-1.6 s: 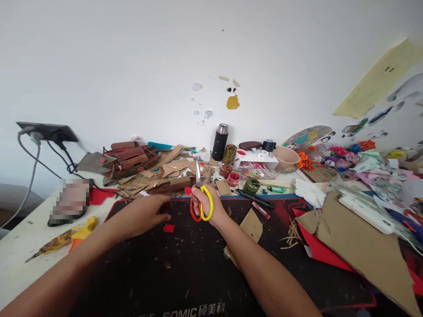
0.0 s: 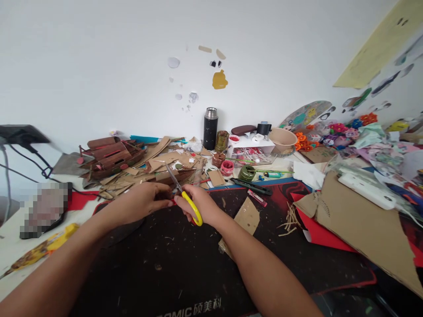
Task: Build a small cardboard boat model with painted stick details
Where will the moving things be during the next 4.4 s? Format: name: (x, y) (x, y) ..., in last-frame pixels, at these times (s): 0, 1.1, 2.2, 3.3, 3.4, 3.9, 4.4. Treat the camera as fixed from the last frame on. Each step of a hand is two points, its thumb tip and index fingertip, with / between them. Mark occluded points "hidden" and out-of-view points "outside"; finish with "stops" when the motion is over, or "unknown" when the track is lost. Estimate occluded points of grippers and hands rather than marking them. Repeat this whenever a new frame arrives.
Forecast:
red and yellow handled scissors: (184, 195) (193, 185) stops
small round red paper piece with white back: (174, 201) (182, 184) (184, 183) stops
small red paper piece: (172, 202) (181, 184) (183, 183) stops
left hand: (174, 201)/(173, 202) (183, 188)/(182, 188) (189, 186)/(184, 179) (189, 186)/(186, 182) (189, 186)/(186, 182) (189, 187)/(186, 181) (189, 183)/(184, 190)
right hand: (168, 199)/(180, 201) (181, 182)/(189, 188) (186, 179)/(190, 186) stops

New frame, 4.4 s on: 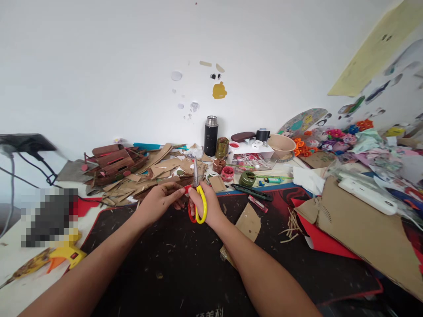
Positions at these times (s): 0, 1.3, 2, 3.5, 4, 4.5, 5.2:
red and yellow handled scissors: (197, 190) (179, 208) (193, 196) (195, 196) (193, 197) (192, 198) (196, 194)
small round red paper piece with white back: (188, 188) hidden (181, 193) (181, 196) (180, 196) (178, 197) (183, 191)
left hand: (190, 189)/(186, 196) (149, 186)/(157, 178) (167, 203)/(181, 196) (161, 253)/(175, 191) unknown
right hand: (185, 186)/(191, 192) (173, 208)/(167, 208) (184, 185)/(186, 205) (181, 193)/(188, 205) unknown

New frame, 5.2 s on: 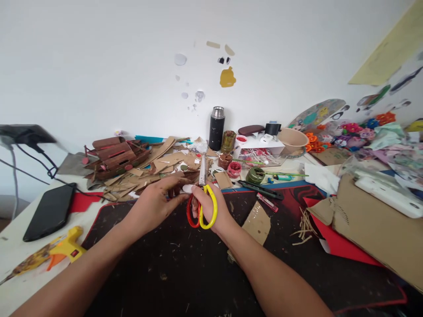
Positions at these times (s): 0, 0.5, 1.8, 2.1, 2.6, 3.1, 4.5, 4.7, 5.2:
small round red paper piece with white back: (188, 188) (188, 189) (190, 187) (190, 188) (190, 188) (187, 188) (188, 188) (186, 189) (180, 184)
left hand: (188, 193)/(191, 185) (189, 193)/(190, 189) (192, 189)/(191, 188) (191, 186)/(186, 197) (192, 187)/(183, 199) (190, 185)/(179, 200) (190, 189)/(184, 198) (188, 186)/(183, 199) (182, 183)/(175, 192)

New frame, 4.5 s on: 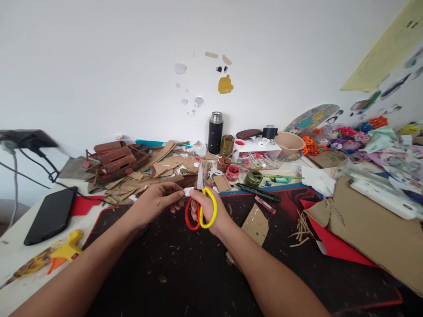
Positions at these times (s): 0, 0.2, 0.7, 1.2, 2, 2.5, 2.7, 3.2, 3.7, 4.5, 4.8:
red and yellow handled scissors: (200, 194) (199, 194) (196, 196) (182, 208) (187, 205) (187, 205) (187, 205) (187, 204) (188, 204) (180, 211) (162, 229)
small round red paper piece with white back: (188, 191) (186, 192) (180, 187) (155, 167) (173, 180) (174, 182) (174, 182) (174, 182) (175, 183) (134, 160) (145, 164)
left hand: (189, 192)/(184, 200) (187, 189)/(183, 202) (182, 186)/(175, 195) (156, 166)/(151, 177) (175, 178)/(168, 190) (179, 180)/(169, 191) (180, 181)/(171, 190) (181, 181)/(170, 192) (180, 181)/(170, 193) (139, 160)/(134, 174) (145, 162)/(142, 176)
right hand: (188, 189)/(193, 201) (186, 190)/(191, 200) (183, 190)/(186, 197) (175, 210)/(168, 207) (173, 201)/(176, 207) (173, 202)/(177, 209) (172, 202)/(178, 210) (170, 203)/(180, 211) (169, 204)/(182, 210) (161, 218)/(173, 217) (151, 248)/(164, 230)

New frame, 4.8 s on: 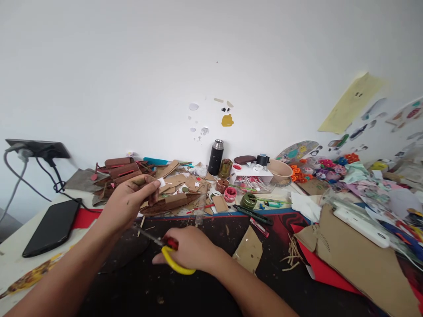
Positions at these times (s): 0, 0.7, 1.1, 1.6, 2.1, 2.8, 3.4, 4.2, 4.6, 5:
red and yellow handled scissors: (163, 247) (148, 276) stops
small round red paper piece with white back: (161, 182) (177, 196) (185, 211) (187, 210) (183, 209) (186, 208) (186, 208) (185, 208) (184, 213) (184, 212)
left hand: (162, 181)/(156, 193) (182, 197)/(171, 206) (191, 207)/(182, 213) (190, 207)/(180, 218) (190, 203)/(181, 218) (189, 203)/(179, 215) (191, 204)/(181, 212) (188, 206)/(181, 214) (187, 211)/(179, 216) (183, 209)/(177, 215)
right hand: (151, 265)/(164, 248) (173, 212)/(175, 217) (184, 206)/(186, 208) (186, 210)/(187, 209) (185, 209)/(185, 209) (187, 205)/(186, 207) (186, 205)/(189, 209) (183, 207)/(186, 210) stops

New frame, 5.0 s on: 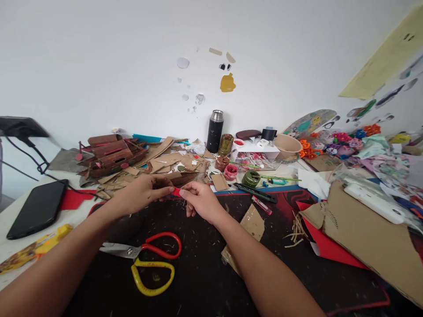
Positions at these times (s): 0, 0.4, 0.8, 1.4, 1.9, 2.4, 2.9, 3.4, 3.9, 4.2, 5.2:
small red paper piece: (176, 192) (172, 212) stops
left hand: (176, 189)/(170, 195) (176, 207)/(169, 214) (178, 209)/(178, 205) (179, 185)/(174, 188) (175, 187)/(176, 189) (175, 183)/(178, 183) (181, 188)/(175, 190) (180, 189)/(174, 196) (181, 190)/(176, 197) (179, 187)/(173, 195) (177, 193)/(174, 189)

